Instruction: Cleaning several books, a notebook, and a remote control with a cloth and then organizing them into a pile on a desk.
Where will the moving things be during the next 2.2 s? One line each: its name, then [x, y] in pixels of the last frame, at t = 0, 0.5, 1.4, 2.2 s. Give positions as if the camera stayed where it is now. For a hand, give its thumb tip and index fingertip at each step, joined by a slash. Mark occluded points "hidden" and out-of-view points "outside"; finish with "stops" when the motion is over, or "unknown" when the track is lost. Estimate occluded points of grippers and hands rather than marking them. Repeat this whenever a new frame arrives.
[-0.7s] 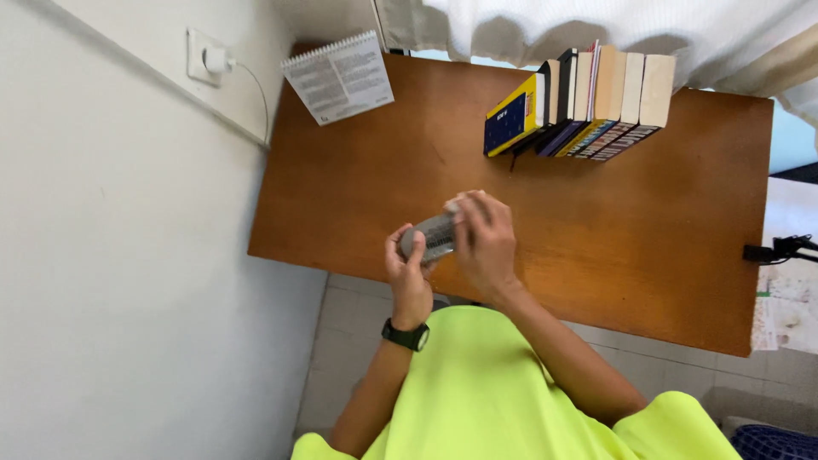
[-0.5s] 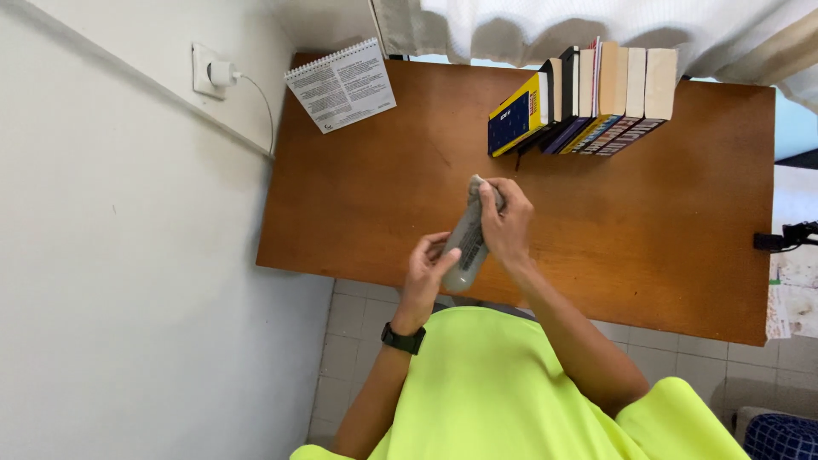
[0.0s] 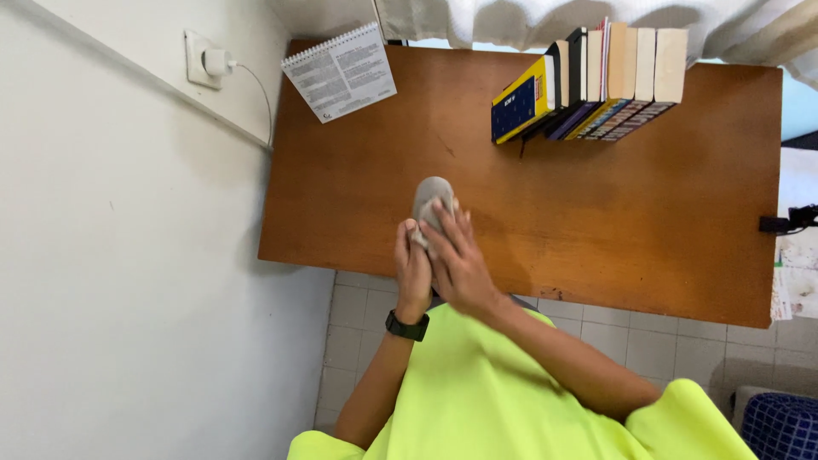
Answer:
gray oblong case: [431, 220] [423, 224] [467, 231] [486, 220]
small off-white cloth: [429, 220] [452, 221] [505, 170] [463, 206]
left hand: [411, 228]/[429, 222] [411, 227]/[417, 219] [448, 247]/[442, 235] [467, 253]/[456, 226]
right hand: [434, 250]/[425, 220] [447, 239]/[445, 216] [498, 192]/[493, 177] [465, 220]/[464, 220]

